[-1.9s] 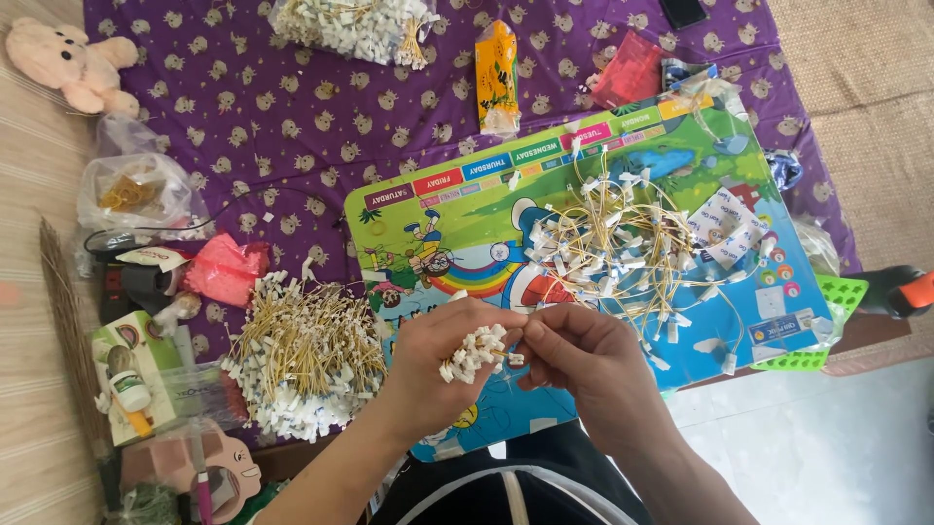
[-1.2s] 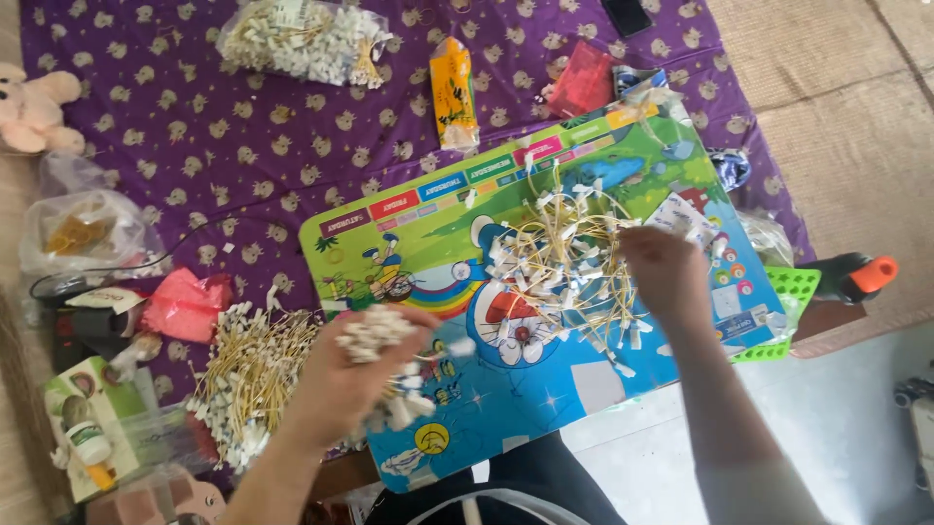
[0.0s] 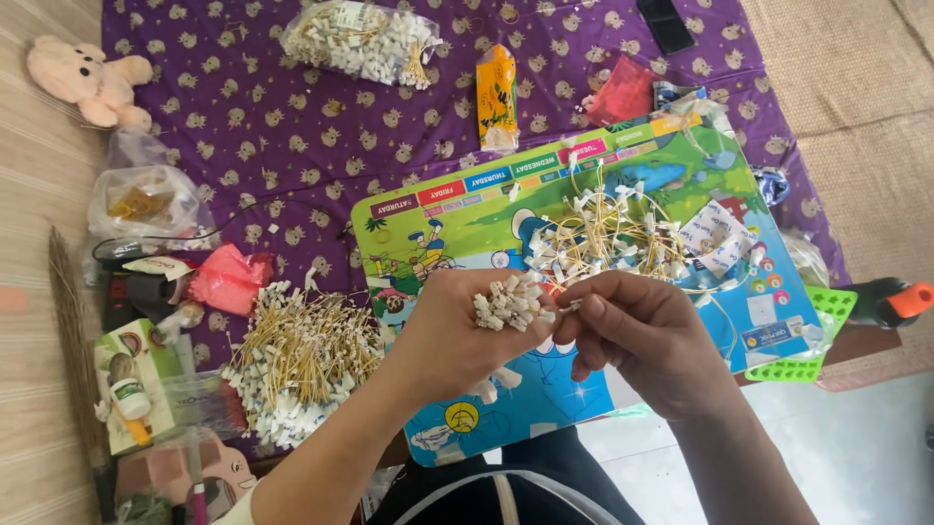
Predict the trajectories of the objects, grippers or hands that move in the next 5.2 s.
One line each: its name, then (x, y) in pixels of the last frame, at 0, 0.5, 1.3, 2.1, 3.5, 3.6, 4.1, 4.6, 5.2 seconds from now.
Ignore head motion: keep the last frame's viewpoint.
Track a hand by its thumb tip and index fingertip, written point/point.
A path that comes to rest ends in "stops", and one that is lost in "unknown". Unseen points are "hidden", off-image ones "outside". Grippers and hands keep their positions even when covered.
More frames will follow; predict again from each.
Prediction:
bundle of yellow wires with white connectors: (509, 308) (508, 326) (507, 330) (451, 295) (521, 347) (515, 348) (517, 349) (503, 357) (495, 361)
yellow wire with white connectors: (563, 309) (569, 333) (550, 328) hidden hidden hidden hidden hidden hidden
yellow wire with white connectors: hidden hidden hidden (598, 305) (560, 348) (554, 349) (545, 354) (538, 354) (534, 359)
left hand: (541, 321)/(551, 314) (546, 340)/(547, 344) (523, 348)/(541, 324) (451, 307)/(451, 296) (541, 362)/(560, 331) (534, 362)/(555, 335) (541, 342)/(560, 323) (536, 367)/(544, 343) (528, 373)/(540, 355)
right hand: (587, 304)/(561, 300) (594, 332)/(562, 327) (579, 328)/(565, 319) (620, 321)/(613, 310) (572, 333)/(547, 344) (560, 339)/(540, 347) (558, 337)/(541, 341) (554, 345)/(538, 354) (545, 355)/(537, 368)

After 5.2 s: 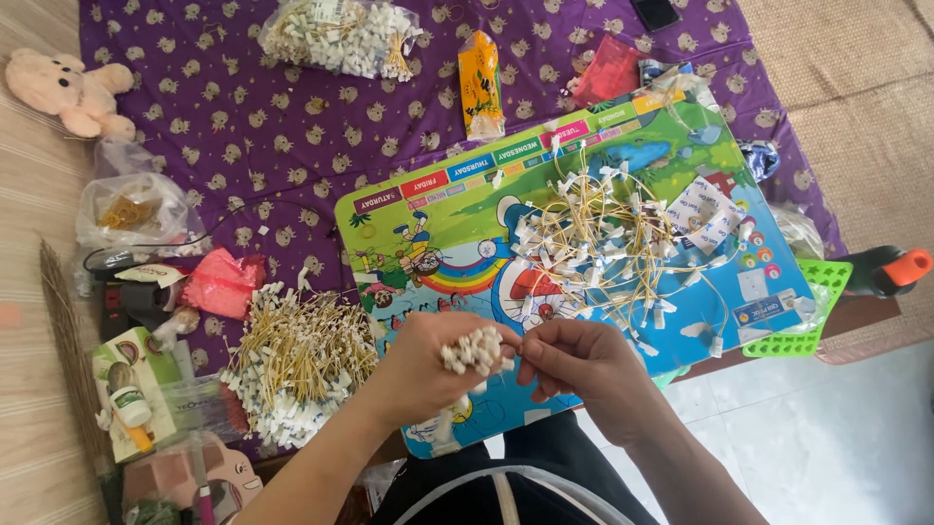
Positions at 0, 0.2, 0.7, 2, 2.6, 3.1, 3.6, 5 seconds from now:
bundle of yellow wires with white connectors: (473, 354) (476, 337) (379, 291) (420, 257) (514, 250) (501, 253) (546, 269) (537, 288)
yellow wire with white connectors: hidden hidden hidden hidden (663, 204) (627, 217) (583, 272) (567, 291)
left hand: (506, 365)/(518, 346) (499, 361)/(507, 336) (392, 302)/(398, 306) (447, 256)/(445, 235) (542, 255)/(556, 247) (521, 261)/(540, 254) (563, 271)/(580, 255) (549, 280)/(577, 258)
right hand: (526, 345)/(518, 358) (508, 343)/(496, 349) (548, 245)/(535, 244) (530, 216)/(514, 208) (696, 205)/(702, 201) (650, 203)/(652, 206) (599, 272)/(593, 260) (581, 279)/(569, 284)

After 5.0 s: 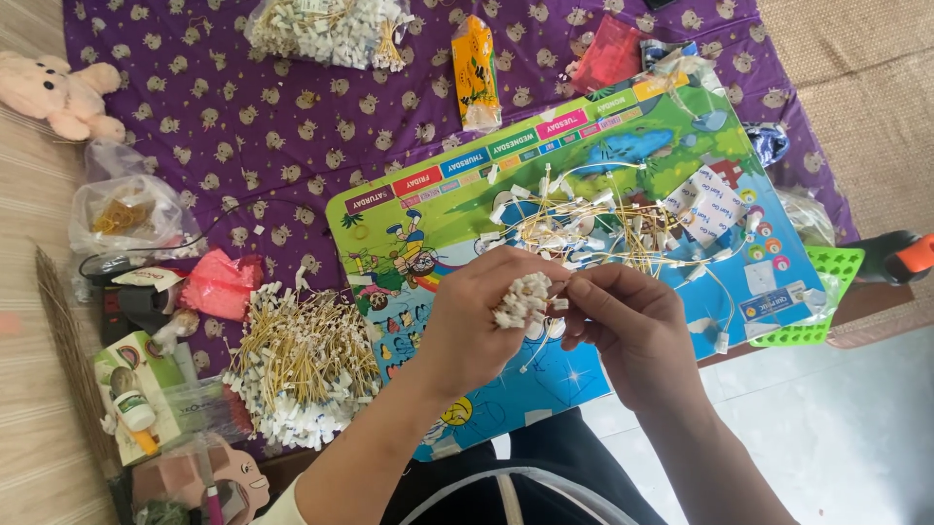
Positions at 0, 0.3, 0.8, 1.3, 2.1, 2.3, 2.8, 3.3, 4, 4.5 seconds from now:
bundle of yellow wires with white connectors: (525, 302) (537, 312) (506, 293) (505, 284) (364, 267) (410, 287) (419, 295) (473, 271) (474, 299) (458, 305)
yellow wire with white connectors: hidden hidden hidden hidden hidden (547, 207) (584, 208) (508, 274) (507, 289) (502, 304)
left hand: (539, 293)/(567, 271) (540, 310)/(573, 276) (550, 306)/(574, 282) (533, 295)/(539, 288) (401, 277)/(388, 276) (410, 304)/(414, 295) (451, 294)/(453, 287) (503, 258)/(509, 257) (499, 293)/(512, 269) (482, 302)/(505, 281)
right hand: (574, 289)/(562, 293) (578, 290)/(564, 291) (576, 295)/(560, 301) (573, 278)/(560, 277) (515, 236)/(512, 236) (553, 200)/(544, 194) (606, 200)/(605, 191) (518, 269)/(513, 267) (525, 287)/(514, 287) (516, 298)/(506, 302)

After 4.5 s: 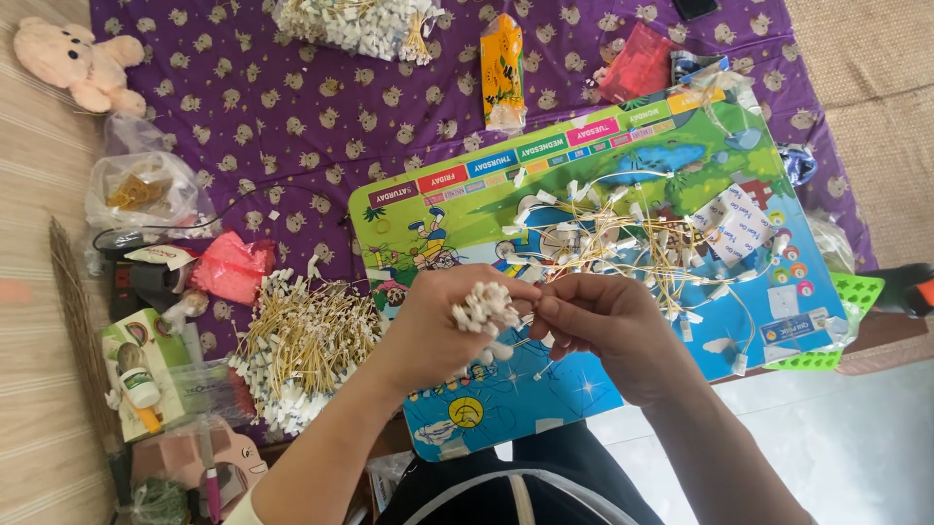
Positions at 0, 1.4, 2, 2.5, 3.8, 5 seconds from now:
bundle of yellow wires with white connectors: (485, 311) (445, 293) (445, 303) (483, 329) (416, 279) (501, 297)
yellow wire with white connectors: hidden (528, 333) (518, 317) (518, 323) hidden hidden
left hand: (508, 310)/(535, 290) (457, 308)/(449, 291) (484, 323)/(491, 300) (509, 335)/(523, 310) (432, 290)/(431, 277) (539, 295)/(542, 279)
right hand: (541, 307)/(529, 309) (575, 324)/(573, 320) (548, 324)/(542, 309) (533, 329)/(523, 323) (527, 326)/(521, 326) (549, 284)/(535, 284)

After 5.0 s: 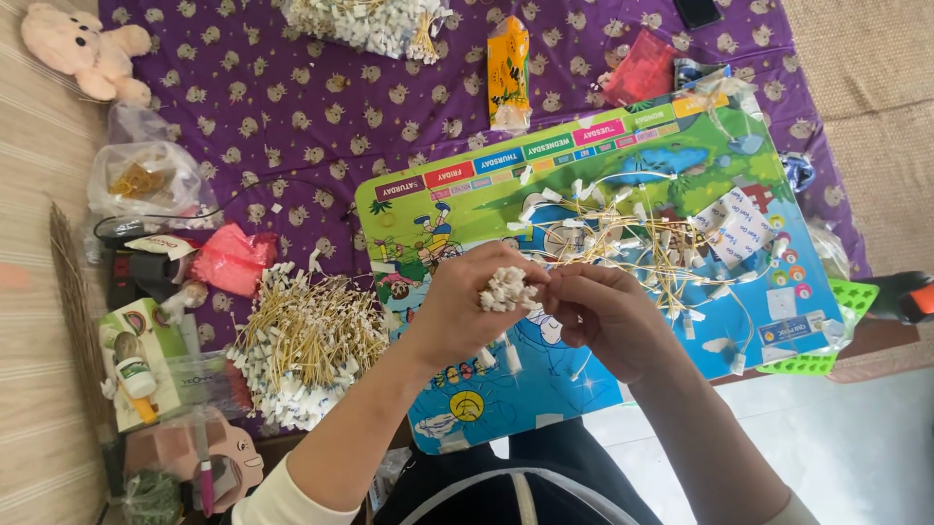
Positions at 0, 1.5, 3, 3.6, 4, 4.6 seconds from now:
bundle of yellow wires with white connectors: (506, 293) (505, 313) (447, 272) (537, 295) (519, 306) (519, 311)
yellow wire with white connectors: hidden hidden hidden (568, 292) (558, 304) (555, 309)
left hand: (545, 291)/(548, 276) (531, 314)/(544, 293) (496, 289)/(495, 302) (563, 290)/(576, 276) (557, 306)/(571, 291) (548, 317)/(563, 293)
right hand: (552, 283)/(538, 282) (557, 304)/(543, 308) (636, 363)/(632, 357) (579, 292)/(557, 294) (572, 300)/(556, 299) (571, 313)/(556, 312)

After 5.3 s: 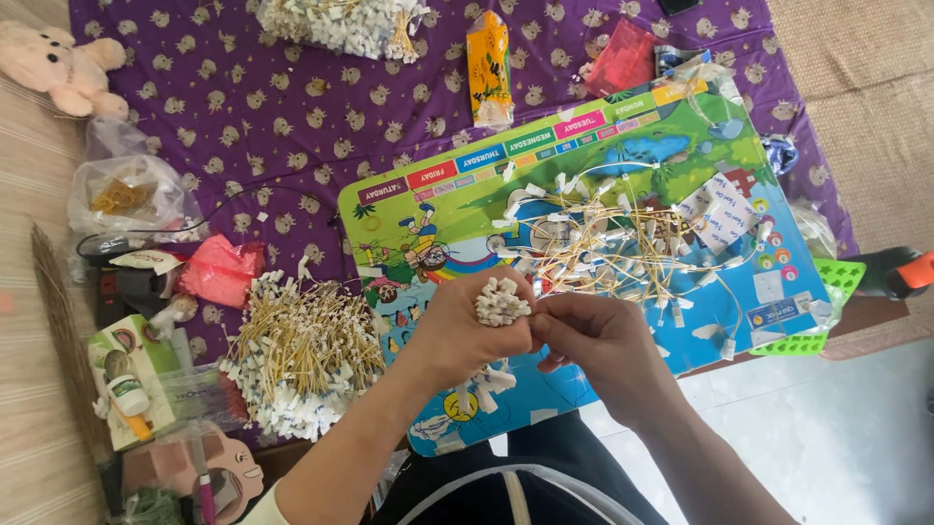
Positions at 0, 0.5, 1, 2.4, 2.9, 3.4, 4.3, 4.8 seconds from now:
bundle of yellow wires with white connectors: (499, 306) (370, 260) (423, 287) (459, 275) (474, 301) (481, 317) (471, 308) (413, 277)
yellow wire with white connectors: hidden (606, 192) (599, 218) (492, 285) (512, 290) (524, 303) (515, 319) hidden
left hand: (533, 331)/(539, 307) (415, 243)/(423, 256) (461, 283)/(465, 288) (486, 270)/(478, 283) (504, 293)/(522, 281) (515, 315)/(535, 303) (510, 328)/(524, 314) (462, 289)/(462, 289)
right hand: (534, 323)/(521, 319) (598, 191)/(605, 180) (615, 206)/(623, 212) (506, 282)/(502, 280) (527, 293)/(512, 297) (541, 312)/(539, 262) (530, 324)/(515, 317) (662, 175)/(656, 170)

